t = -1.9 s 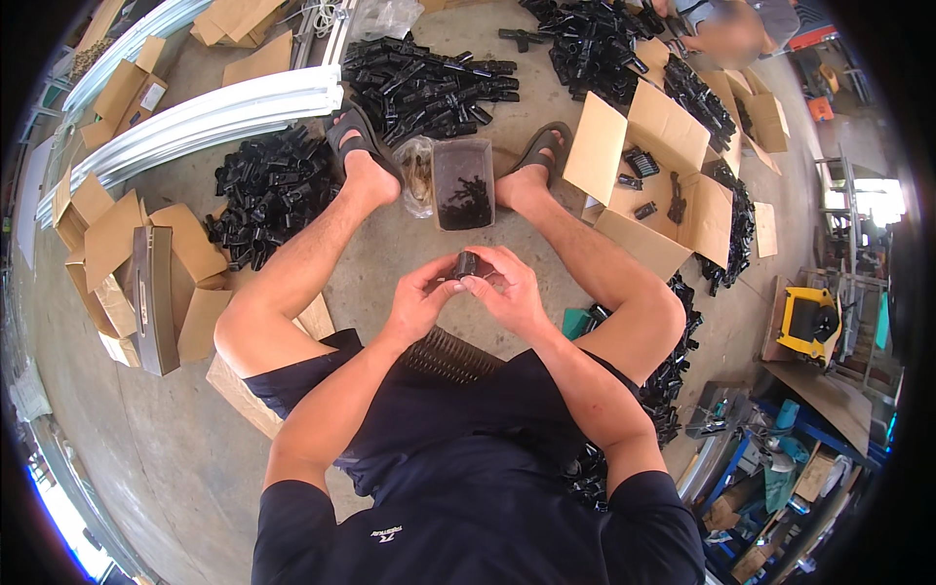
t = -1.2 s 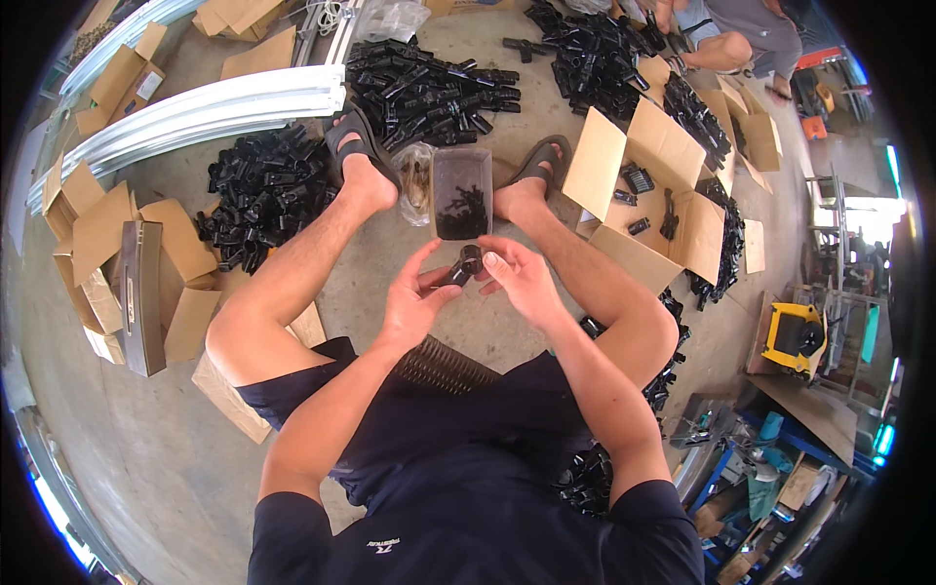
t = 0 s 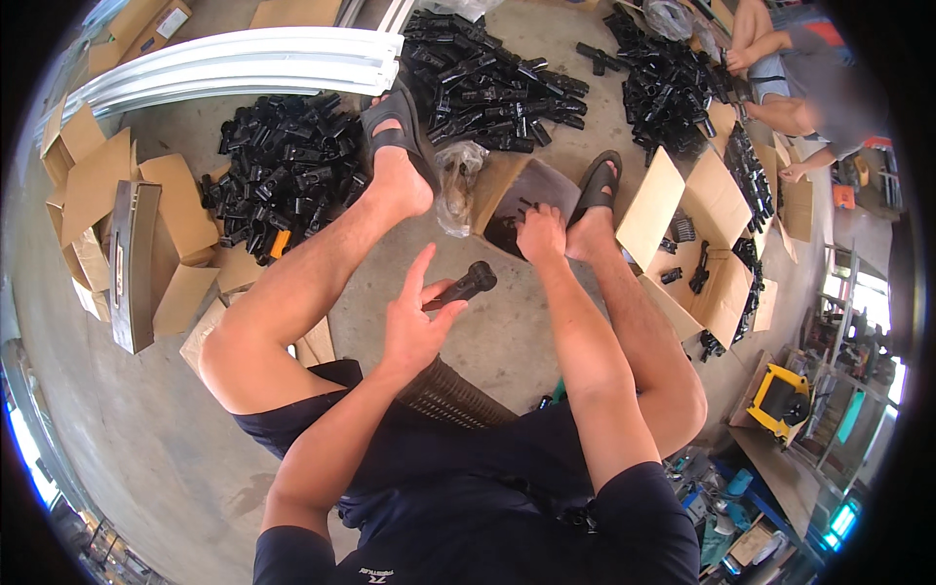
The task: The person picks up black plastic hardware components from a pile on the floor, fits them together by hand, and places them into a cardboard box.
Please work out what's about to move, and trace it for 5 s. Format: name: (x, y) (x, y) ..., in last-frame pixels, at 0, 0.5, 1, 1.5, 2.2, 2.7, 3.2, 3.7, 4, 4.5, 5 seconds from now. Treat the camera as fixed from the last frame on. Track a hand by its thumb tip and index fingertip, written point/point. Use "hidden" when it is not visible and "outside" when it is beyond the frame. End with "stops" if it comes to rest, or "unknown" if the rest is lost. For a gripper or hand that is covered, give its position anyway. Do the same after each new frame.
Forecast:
black two-piece pipe clamp: (461, 287) (463, 287) (484, 294) (501, 309) (498, 311) (499, 310) (498, 307) (487, 287) (441, 249) (448, 273) (432, 252)
small black bolt: hidden hidden (541, 228) (551, 289) (542, 294) (512, 307) hidden hidden hidden hidden hidden
left hand: (465, 306)/(430, 246) (463, 306)/(429, 244) (480, 314)/(459, 250) (486, 326)/(488, 271) (478, 325)/(488, 277) (477, 324)/(496, 285) (475, 325)/(495, 282) (478, 311)/(471, 270) (437, 273)/(431, 248) (442, 292)/(439, 271) (425, 274)/(421, 252)
right hand: (519, 226)/(529, 217) (520, 221)/(518, 216) (544, 233)/(547, 231) (556, 290)/(552, 282) (545, 305)/(541, 290) (522, 316)/(523, 308) (510, 319)/(507, 311) (532, 294)/(539, 281) (496, 213)/(497, 209) (458, 176)/(459, 168) (470, 208)/(476, 206)

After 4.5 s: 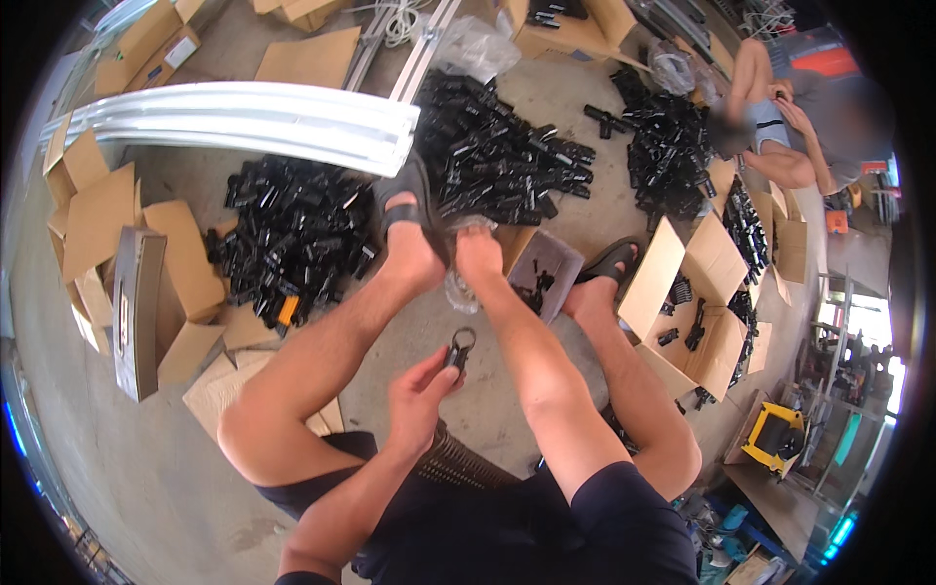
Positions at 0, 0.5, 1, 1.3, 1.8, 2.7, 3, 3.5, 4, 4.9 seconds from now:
black two-piece pipe clamp: (458, 354) (443, 335) (465, 349) (484, 360) (484, 375) (490, 382) (493, 383) (489, 381) (486, 382) (493, 379)
left hand: (452, 373)/(449, 350) (437, 357)/(432, 333) (455, 374)/(454, 345) (469, 383)/(475, 354) (467, 390)/(474, 361) (473, 394)/(480, 372) stops
right hand: (463, 244)/(464, 236) (477, 285)/(483, 283) (473, 403)/(477, 397) (515, 398)/(517, 386) (501, 391)/(505, 382) (507, 394)/(515, 396) (500, 394)/(514, 387) (501, 396)/(513, 391) (500, 400)/(509, 398) (575, 398)/(584, 388)

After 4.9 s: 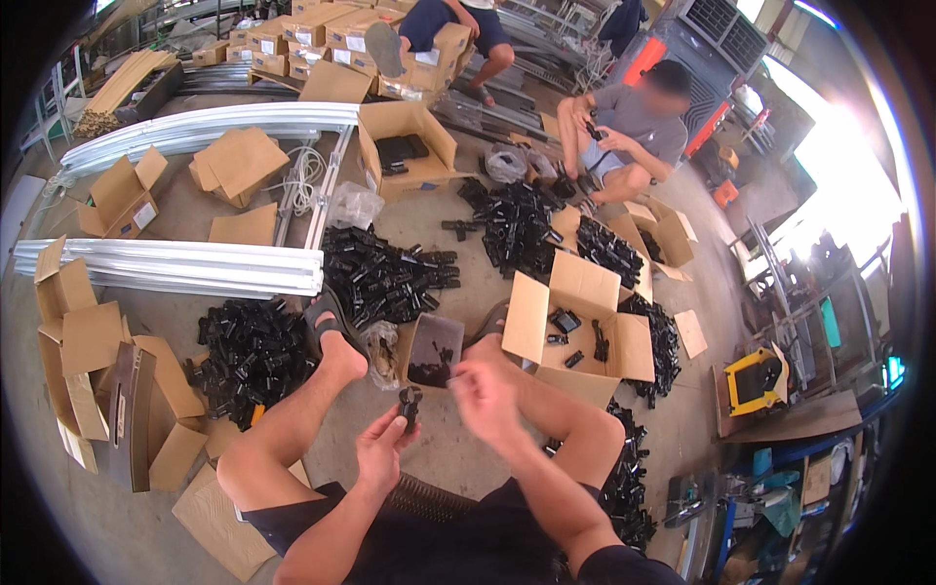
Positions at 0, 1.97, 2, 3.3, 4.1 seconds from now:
black two-piece pipe clamp: (409, 408) (426, 413) (426, 413) (278, 362) hidden
left hand: (400, 420)/(402, 406) (418, 428)/(420, 413) (418, 427)/(420, 412) (303, 381)/(300, 371) (400, 406)/(407, 411)
right hand: (456, 381)/(459, 373) (435, 420)/(442, 421) (435, 420)/(443, 421) (430, 432)/(436, 428) (441, 438)/(448, 433)

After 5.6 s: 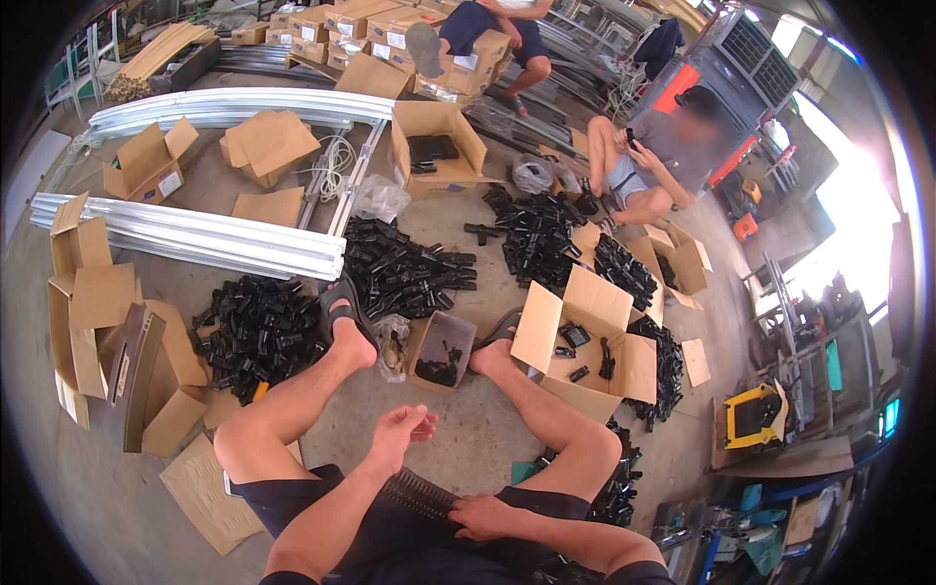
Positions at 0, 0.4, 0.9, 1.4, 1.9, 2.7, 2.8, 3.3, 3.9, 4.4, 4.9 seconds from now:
black clamp half: (578, 374) (578, 374) (578, 374) (578, 374) (578, 374) (578, 374) (578, 374) (574, 355) (566, 321) (414, 443) (428, 442)
black clamp half: (565, 352) (565, 352) (565, 352) (565, 352) (565, 352) (565, 352) (565, 352) (564, 348) (563, 342) (441, 421) (454, 434)
left hand: (422, 409)/(423, 424) (423, 408)/(423, 422) (424, 410)/(424, 422) (427, 416)/(429, 424) (431, 423)/(432, 430) (415, 430)/(416, 438) (415, 435)/(415, 441) (412, 443)/(409, 446) (433, 427)/(438, 429) (404, 411)/(422, 411) (429, 423)/(442, 427)
right hand: (460, 538)/(457, 520) (454, 530)/(451, 516) (458, 541)/(455, 534) (461, 541)/(455, 535) (461, 537)/(461, 530) (583, 356)/(588, 357) (578, 361)/(585, 365) (560, 358)/(572, 362) (558, 336)/(558, 327) (426, 421)/(429, 409) (452, 421)/(448, 410)

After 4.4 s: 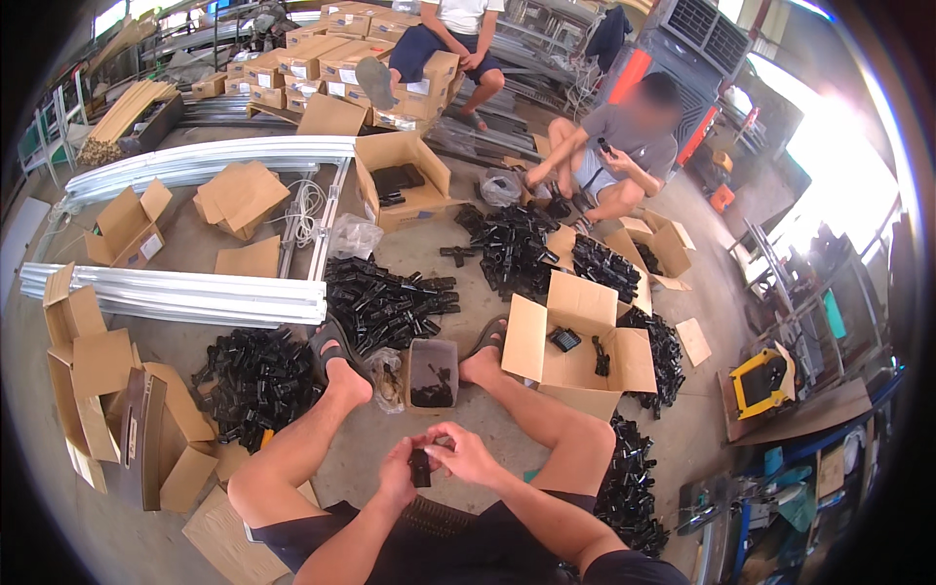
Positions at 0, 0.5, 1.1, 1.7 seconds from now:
black clamp half: (420, 468) (433, 465) (431, 450) (430, 445)
black clamp half: (443, 443) (458, 454) (447, 453) (451, 444)
left hand: (406, 438)/(424, 437) (433, 447)/(446, 449) (441, 453)/(446, 449) (422, 438)/(436, 437)
right hand: (428, 445)/(430, 433) (454, 442)/(449, 432) (446, 447)/(449, 432) (450, 438)/(452, 422)

